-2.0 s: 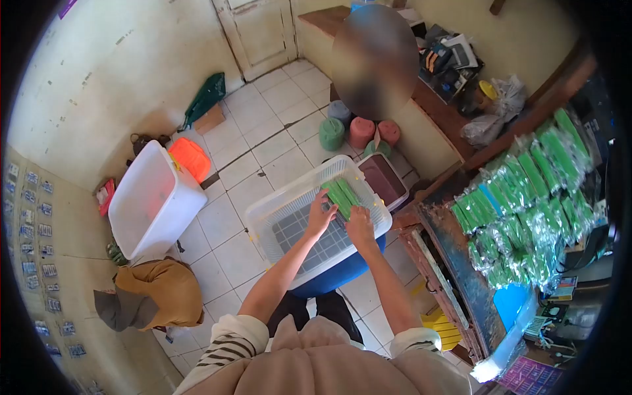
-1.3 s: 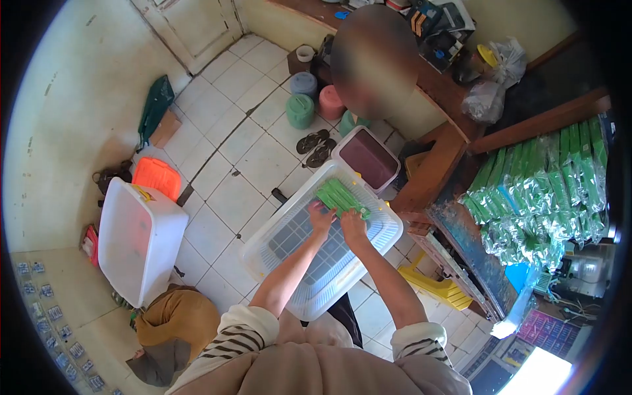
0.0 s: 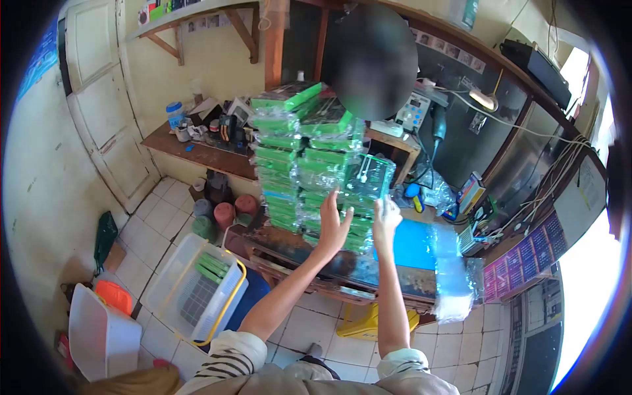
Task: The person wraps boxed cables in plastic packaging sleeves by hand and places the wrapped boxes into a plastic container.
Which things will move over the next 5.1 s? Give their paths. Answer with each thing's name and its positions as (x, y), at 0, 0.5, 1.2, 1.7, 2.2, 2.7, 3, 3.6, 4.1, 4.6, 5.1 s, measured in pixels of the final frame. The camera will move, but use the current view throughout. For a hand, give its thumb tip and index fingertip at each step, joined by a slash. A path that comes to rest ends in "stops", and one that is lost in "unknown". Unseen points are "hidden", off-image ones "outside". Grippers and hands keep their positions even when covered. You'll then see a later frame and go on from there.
black and green cable box: (368, 179) (377, 191) (407, 264) (417, 256) (423, 248) (451, 241) (436, 239) (416, 244) (407, 248) (401, 252) (395, 251)
crinkled clear plastic wrapper: (368, 179) (379, 190) (433, 227) (448, 202) (424, 199) (415, 242) (429, 240) (462, 220) (450, 234) (458, 225) (425, 249)
left hand: (351, 210)/(339, 191) (366, 215)/(346, 203) (421, 243)/(422, 215) (423, 252)/(419, 234) (431, 239)/(421, 232) (401, 240)/(392, 231) (412, 244)/(404, 226) (430, 245)/(426, 230) (425, 245)/(423, 223) (420, 240)/(418, 216) (427, 247)/(428, 238)
right hand: (378, 203)/(386, 196) (391, 209)/(398, 209) (419, 266)/(425, 255) (450, 221)/(446, 220) (441, 261)/(442, 253) (470, 232)/(474, 228) (461, 221)/(462, 220) (470, 222)/(472, 214) (443, 232)/(441, 229) (475, 224)/(474, 220) (422, 261)/(435, 242)

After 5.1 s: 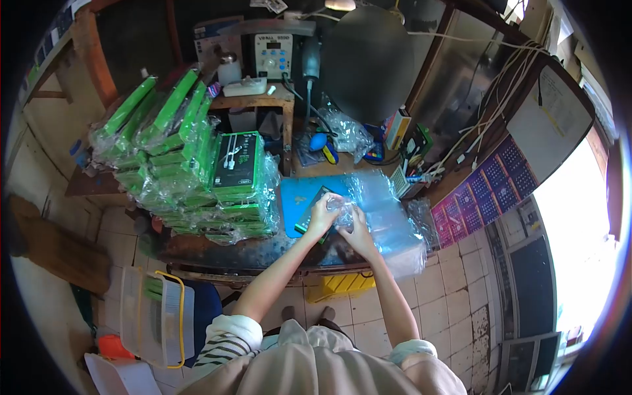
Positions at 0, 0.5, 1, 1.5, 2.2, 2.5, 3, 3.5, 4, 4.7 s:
crinkled clear plastic wrapper: (342, 212) (373, 187) (369, 157) (358, 150) (357, 150) hidden hidden hidden hidden hidden
clear plastic packaging sleeve: hidden hidden hidden hidden hidden hidden (395, 238) (392, 235) (385, 198) (368, 194)
left hand: (343, 210)/(342, 199) (366, 193)/(365, 181) (362, 156)/(360, 148) (359, 153)/(360, 148) (356, 151)/(357, 146) (359, 155)/(355, 139) (383, 228)/(385, 219) (384, 228)/(384, 225) (384, 219)/(382, 211) (336, 192)/(335, 191)
right hand: (342, 227)/(352, 201) (371, 197)/(375, 185) (371, 162)/(375, 156) (360, 152)/(358, 146) (358, 158)/(358, 142) (377, 161)/(376, 146) (395, 239)/(403, 232) (399, 231)/(399, 232) (397, 192)/(398, 192) (355, 219)/(364, 204)

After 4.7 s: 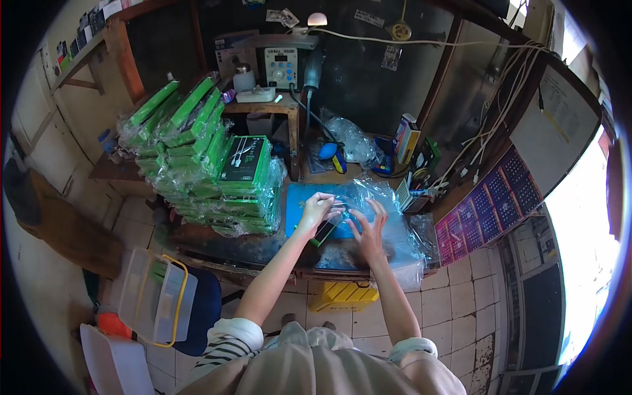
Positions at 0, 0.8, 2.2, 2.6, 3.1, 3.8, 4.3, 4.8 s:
black and green cable box: (324, 225) (324, 225) (324, 225) (324, 225) (324, 225) (326, 218) (324, 214) (334, 198)
clear plastic packaging sleeve: (362, 200) (338, 164) (310, 228) (308, 226) (305, 227) (309, 249) (307, 246) (306, 239)
left hand: (331, 197)/(332, 196) (320, 158)/(317, 164) (316, 199)/(312, 193) (314, 190)/(311, 187) (310, 193)/(303, 191) (310, 209)/(306, 208) (308, 205)/(306, 206) (312, 192)/(311, 192)
right hand: (348, 224)/(355, 209) (357, 164)/(358, 152) (328, 195)/(330, 195) (333, 189)/(334, 189) (330, 192)/(332, 191) (340, 224)/(340, 220) (334, 216)/(333, 214) (337, 206)/(339, 207)

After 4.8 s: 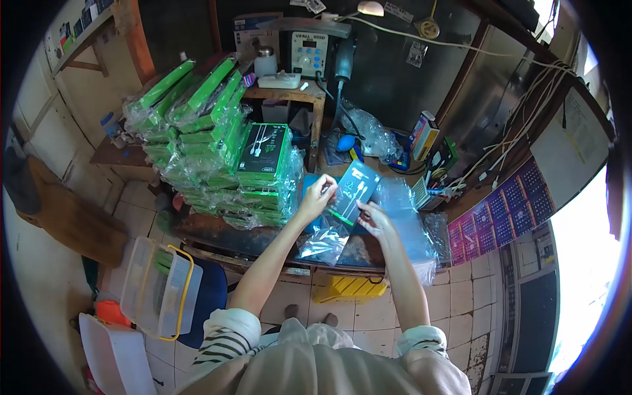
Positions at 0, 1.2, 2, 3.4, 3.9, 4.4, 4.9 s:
black and green cable box: (353, 193) (391, 169) (390, 175) (389, 184) (395, 189) (394, 190) (389, 187)
clear plastic packaging sleeve: (327, 235) (330, 230) (339, 227) (344, 224) (348, 228) stops
left hand: (336, 186)/(334, 187) (347, 196)/(349, 190) (350, 191)/(335, 182) (344, 177)/(347, 178) (348, 182)/(352, 180) (349, 182)/(350, 182) (348, 192)/(340, 185)
right hand: (358, 202)/(359, 202) (389, 186)/(389, 174) (384, 194)/(390, 179) (386, 202)/(390, 192) (391, 205)/(395, 193) stops

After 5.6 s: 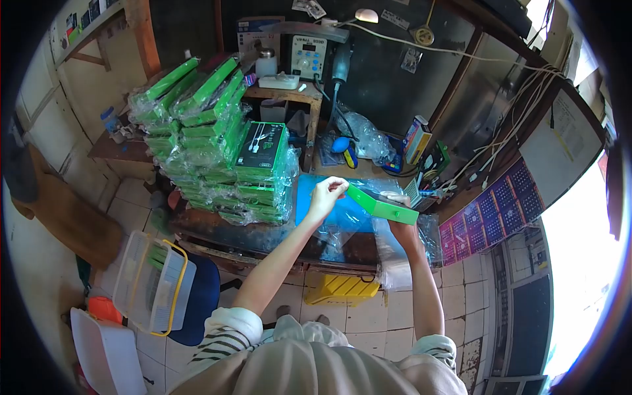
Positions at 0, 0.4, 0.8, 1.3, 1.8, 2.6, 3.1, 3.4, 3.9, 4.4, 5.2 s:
black and green cable box: (381, 201) (380, 197) (377, 193) (380, 180) (370, 173) (357, 201) (355, 215) stops
clear plastic packaging sleeve: (345, 223) (345, 221) (346, 223) (336, 217) (341, 220) (351, 220) (357, 199) (367, 169) (372, 155) (357, 160) (361, 162)
left hand: (347, 184)/(347, 185) (347, 186)/(342, 185) (345, 187)/(336, 179) (354, 203)/(356, 169) (352, 197)/(348, 142) (351, 185)/(347, 176) (354, 175)/(348, 165) (358, 171)/(350, 149) (352, 175)/(355, 176) (348, 184)/(349, 181) (340, 165)/(338, 176)
right hand: (389, 209)/(389, 199) (383, 207)/(389, 198) (378, 206)/(385, 198) (378, 199)/(391, 179) (374, 201)/(406, 159) (376, 192)/(381, 182) (384, 179)/(389, 175) (388, 169)/(391, 165) (384, 177)/(404, 154) (372, 185)/(372, 189) (376, 174)/(373, 182)

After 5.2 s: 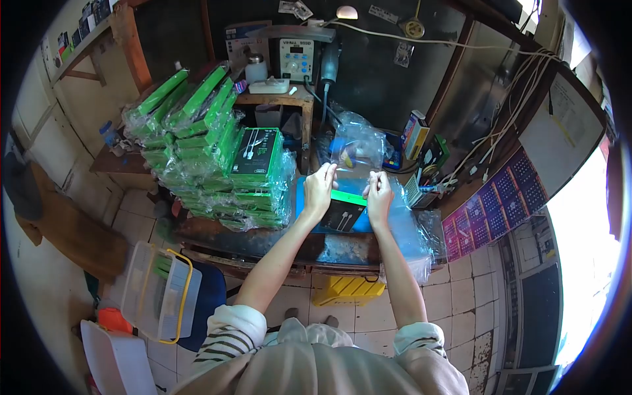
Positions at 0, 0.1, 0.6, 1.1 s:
clear plastic packaging sleeve: (355, 162) (352, 165) (343, 206) (341, 211)
left hand: (334, 166)/(334, 178) (333, 169)/(329, 178) (345, 200)/(343, 184) (333, 222)/(326, 200)
right hand: (372, 174)/(369, 181) (369, 174)/(369, 181) (366, 187)/(370, 182) (343, 220)/(349, 201)

